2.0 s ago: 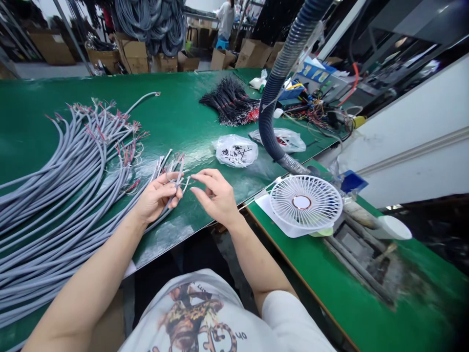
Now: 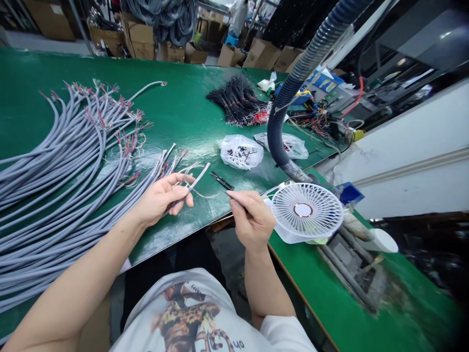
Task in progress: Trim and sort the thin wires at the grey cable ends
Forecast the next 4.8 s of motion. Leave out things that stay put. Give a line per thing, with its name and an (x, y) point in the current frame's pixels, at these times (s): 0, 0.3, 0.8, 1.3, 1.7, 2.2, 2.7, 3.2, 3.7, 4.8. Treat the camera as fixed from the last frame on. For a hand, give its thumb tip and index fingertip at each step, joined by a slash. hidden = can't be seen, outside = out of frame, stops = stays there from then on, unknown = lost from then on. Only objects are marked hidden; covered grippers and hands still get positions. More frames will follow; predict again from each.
grey cable with thin wires: (192, 186) (198, 191) (201, 196) (204, 202) (204, 201) (204, 201) (201, 206) stops
left hand: (191, 188)/(193, 183) (195, 194)/(197, 194) (198, 199)/(199, 200) (199, 204)/(201, 206) (199, 204)/(201, 205) (199, 205)/(201, 205) (199, 208)/(202, 209) (198, 209)/(202, 213) stops
right hand: (233, 202)/(226, 192) (219, 206)/(206, 197) (220, 206)/(204, 200) (217, 207)/(206, 206) (218, 206)/(207, 205) (222, 205)/(213, 206) (220, 206)/(215, 207) (215, 206)/(207, 207) (217, 204)/(206, 206) (215, 209)/(206, 211)

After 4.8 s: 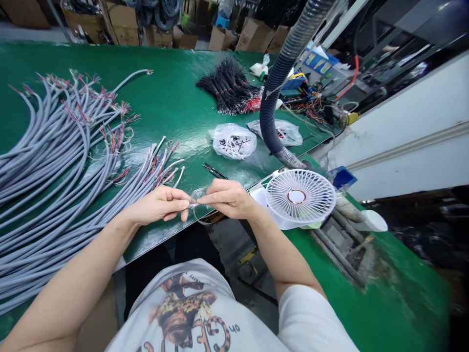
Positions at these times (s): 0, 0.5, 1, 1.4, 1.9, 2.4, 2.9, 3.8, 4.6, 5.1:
grey cable with thin wires: (193, 203) (194, 198) (195, 192) (182, 183) (181, 181) (177, 183) (176, 183) (170, 172) (172, 176) (195, 191)
black thread snips: (215, 172) (215, 172) (215, 172) (215, 172) (215, 172) (215, 172) (215, 172) (215, 172) (216, 170) (230, 186)
left hand: (193, 204)/(196, 208) (195, 202)/(195, 199) (196, 195)/(192, 197) (185, 181)/(181, 184) (184, 182)/(179, 184) (174, 178)/(173, 179) (171, 176)/(167, 177) (172, 170)/(175, 166) (175, 175)/(178, 177) (195, 196)/(194, 198)
right hand: (206, 201)/(198, 204) (206, 198)/(198, 198) (204, 200)/(199, 200) (233, 215)/(229, 213) (182, 189)/(186, 184) (180, 175)/(184, 181) (177, 189)/(176, 195) (193, 175)/(193, 171) (216, 171)/(217, 169) (211, 190)/(212, 183)

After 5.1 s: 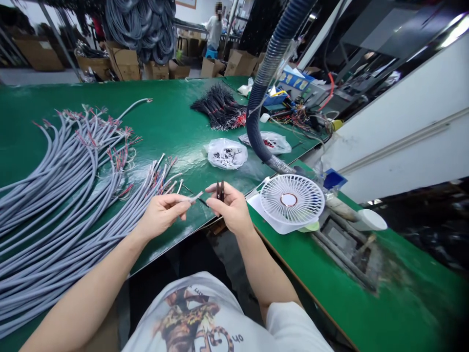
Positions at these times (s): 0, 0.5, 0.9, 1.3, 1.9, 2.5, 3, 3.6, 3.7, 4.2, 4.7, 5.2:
grey cable with thin wires: (192, 199) (202, 212) (205, 206) (206, 205) (206, 206) (207, 211) (204, 219) (205, 203) (206, 201) (203, 200) (201, 197) (199, 198)
black thread snips: (221, 192) (237, 215) (241, 217) (231, 217) (230, 218) (232, 218) (218, 226) (234, 203) (240, 206) (233, 199) (228, 201) (222, 187)
left hand: (191, 203)/(191, 206) (205, 207)/(200, 218) (210, 208)/(203, 213) (207, 209)/(205, 211) (207, 208)/(203, 212) (210, 214)/(200, 221) (209, 221)/(197, 229) (205, 203)/(199, 211) (205, 202)/(195, 212) (203, 200)/(198, 207) (202, 199)/(199, 201) (199, 202)/(199, 201)
right hand: (205, 197)/(207, 191) (211, 212)/(212, 212) (228, 219)/(220, 220) (217, 223)/(208, 223) (216, 222)/(207, 222) (223, 216)/(216, 212) (217, 223)/(220, 229) (207, 211)/(205, 214) (213, 208)/(208, 208) (209, 200)/(208, 203) (215, 200)/(206, 191) (202, 195)/(204, 198)

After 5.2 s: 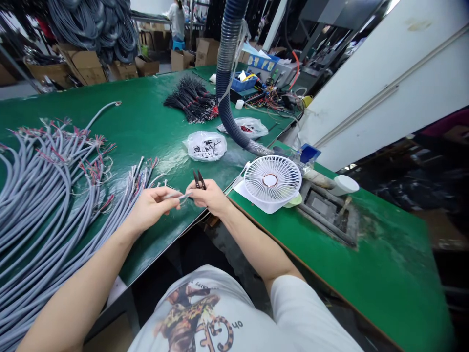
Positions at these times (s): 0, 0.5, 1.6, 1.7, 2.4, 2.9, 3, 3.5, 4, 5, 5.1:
grey cable with thin wires: (182, 197) (176, 192) (166, 193) (166, 194) (168, 190) (164, 183) (163, 183) (164, 187) stops
black thread snips: (199, 182) (204, 180) (196, 189) (192, 195) (181, 163) (173, 164) (174, 166) (174, 192) stops
left hand: (181, 201)/(182, 200) (177, 199)/(179, 192) (171, 194)/(160, 189) (171, 195)/(163, 191) (174, 195)/(167, 195) (169, 189)/(167, 190) (168, 188)/(165, 190) (162, 184)/(157, 190) (162, 184)/(159, 189) stops
right hand: (184, 194)/(187, 196) (190, 185)/(193, 190) (182, 195)/(178, 201) (179, 197)/(177, 203) (165, 169)/(169, 176) (159, 171)/(163, 176) (161, 170)/(164, 174) (171, 198)/(170, 186) (169, 196)/(168, 185) (170, 195)/(165, 189) (170, 195)/(165, 189)

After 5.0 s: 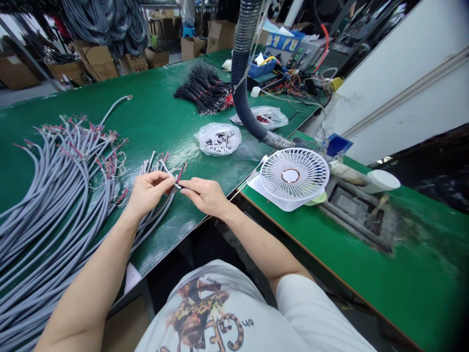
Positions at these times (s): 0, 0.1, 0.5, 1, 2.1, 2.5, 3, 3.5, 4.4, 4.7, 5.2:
grey cable with thin wires: (176, 184) (176, 184) (176, 184) (181, 184) (174, 186) (176, 193) (178, 195) (176, 209) (172, 216) stops
black thread snips: (182, 187) (182, 187) (201, 176) (216, 134) (196, 175) (197, 180) (202, 179) (200, 194) (172, 196) (181, 186) (189, 216)
small black tube sleeve: hidden hidden hidden hidden (149, 170) (169, 195) (173, 193) (180, 203) (175, 208) (176, 200) (177, 200)
left hand: (176, 181)/(173, 185) (176, 181)/(174, 185) (177, 180)/(175, 185) (184, 186)/(180, 186) (161, 175)/(159, 172) (180, 196)/(172, 195) (176, 199)/(170, 199) (181, 211)/(171, 216) (179, 221)/(166, 197) (177, 217)/(176, 207) (176, 219)/(176, 209)
right hand: (182, 190)/(176, 184) (182, 190)/(176, 184) (182, 183)/(183, 172) (208, 140)/(207, 143) (179, 177)/(186, 184) (178, 187)/(185, 193) (188, 186)/(186, 192) (183, 198)/(186, 204) (158, 211)/(165, 207) (178, 191)/(177, 193) (177, 220)/(180, 225)

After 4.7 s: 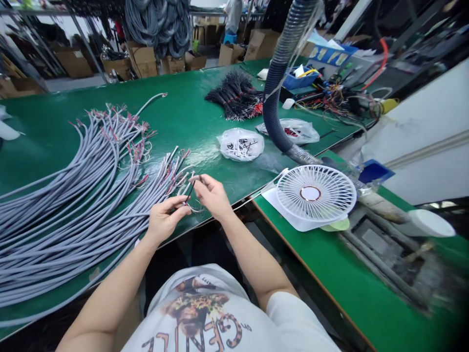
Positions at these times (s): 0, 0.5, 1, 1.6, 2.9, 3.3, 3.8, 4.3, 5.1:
grey cable with thin wires: (184, 203) (185, 205) (182, 208) (183, 213) (181, 203) (178, 202) (186, 206) (186, 206) (196, 193)
black thread snips: (198, 179) (199, 209) (206, 205) (194, 210) (190, 207) (187, 207) (205, 194) (209, 190) (216, 183)
small black tube sleeve: (190, 192) (191, 192) (190, 193) (194, 201) (183, 190) (177, 186) hidden hidden hidden
left hand: (188, 208)/(188, 199) (187, 209)/(188, 200) (188, 212)/(188, 204) (188, 220)/(189, 212) (188, 196)/(188, 199) (184, 192)/(180, 197) (179, 182)/(177, 188) (195, 202)/(192, 200) (192, 199)/(191, 200)
right hand: (194, 183)/(192, 185) (188, 210)/(189, 215) (200, 209)/(196, 200) (191, 216)/(190, 212) (185, 216)/(180, 209) (183, 215)/(178, 210) (185, 200)/(185, 194) unknown

